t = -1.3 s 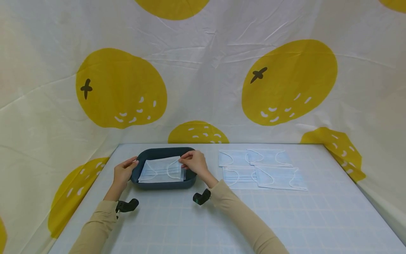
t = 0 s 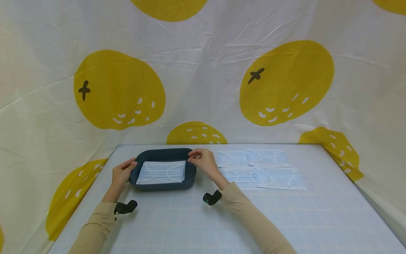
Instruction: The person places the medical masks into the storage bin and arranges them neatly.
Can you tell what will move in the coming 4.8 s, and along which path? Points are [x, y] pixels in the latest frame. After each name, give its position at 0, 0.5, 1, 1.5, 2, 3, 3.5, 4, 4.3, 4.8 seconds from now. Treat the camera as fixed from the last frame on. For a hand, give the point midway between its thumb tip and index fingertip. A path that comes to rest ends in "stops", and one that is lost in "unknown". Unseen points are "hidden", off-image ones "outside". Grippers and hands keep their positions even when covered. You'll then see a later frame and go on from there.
right hand: [187, 158] [201, 158] [214, 158] [229, 158] [245, 160] [273, 170] [286, 171] [296, 170] stops

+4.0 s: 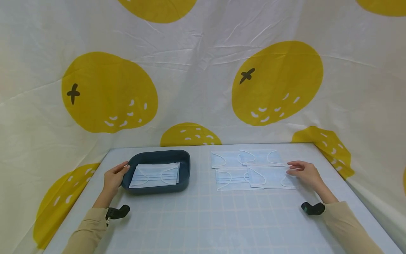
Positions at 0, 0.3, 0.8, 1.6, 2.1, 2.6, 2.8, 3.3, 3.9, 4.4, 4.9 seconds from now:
light blue medical mask: [271, 178] [271, 178] [271, 178] [271, 178] [272, 177] [272, 178] [272, 179] [273, 180] [266, 180] [254, 181] [240, 179]
right hand: [289, 169] [291, 169] [290, 167] [287, 169] [289, 170] [291, 171] [291, 172] [294, 171] [286, 171] [273, 172] [259, 169]

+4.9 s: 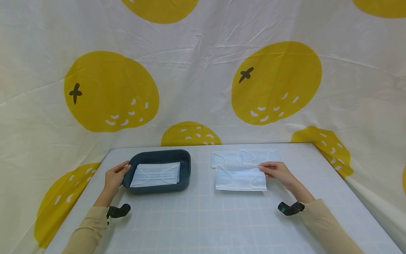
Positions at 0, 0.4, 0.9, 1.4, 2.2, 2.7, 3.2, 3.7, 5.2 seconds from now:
light blue medical mask: [240, 178] [229, 175] [217, 173] [204, 172] [182, 172] [170, 167] [160, 167] [157, 170] [155, 174]
right hand: [259, 168] [249, 166] [236, 163] [223, 162] [202, 161] [190, 156] [180, 155] [174, 157] [171, 162]

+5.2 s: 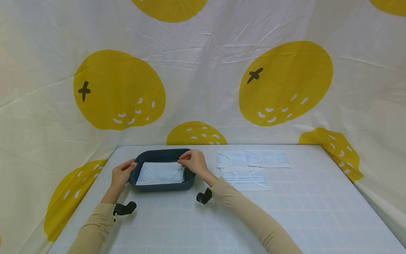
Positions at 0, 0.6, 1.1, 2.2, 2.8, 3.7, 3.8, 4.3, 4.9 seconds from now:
right hand: [177, 161] [185, 161] [197, 160] [228, 160] [244, 164] [259, 169] stops

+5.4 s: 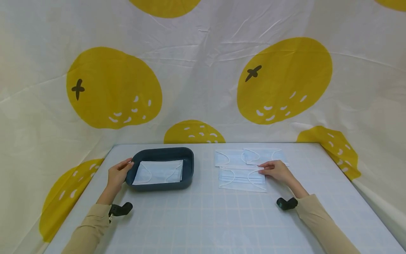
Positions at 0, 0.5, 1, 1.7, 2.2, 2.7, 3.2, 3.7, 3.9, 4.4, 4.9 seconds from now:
light blue medical mask: [242, 179] [243, 179] [243, 177] [234, 169] [218, 166] [200, 164] [187, 163] [174, 164] [170, 165] [163, 167] [158, 168]
right hand: [260, 171] [261, 171] [261, 167] [254, 160] [239, 156] [221, 156] [207, 154] [193, 153] [188, 154] [181, 155] [175, 157]

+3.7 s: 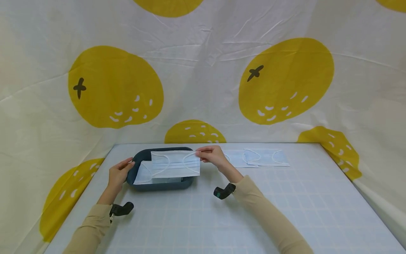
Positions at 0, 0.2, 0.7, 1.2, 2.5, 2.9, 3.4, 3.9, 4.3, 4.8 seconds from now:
light blue medical mask: [176, 164] [171, 165] [164, 166] [159, 168] [158, 171] stops
right hand: [195, 153] [190, 154] [182, 155] [176, 157] [174, 161] [175, 159] [181, 157] [195, 153] [207, 151] [221, 153]

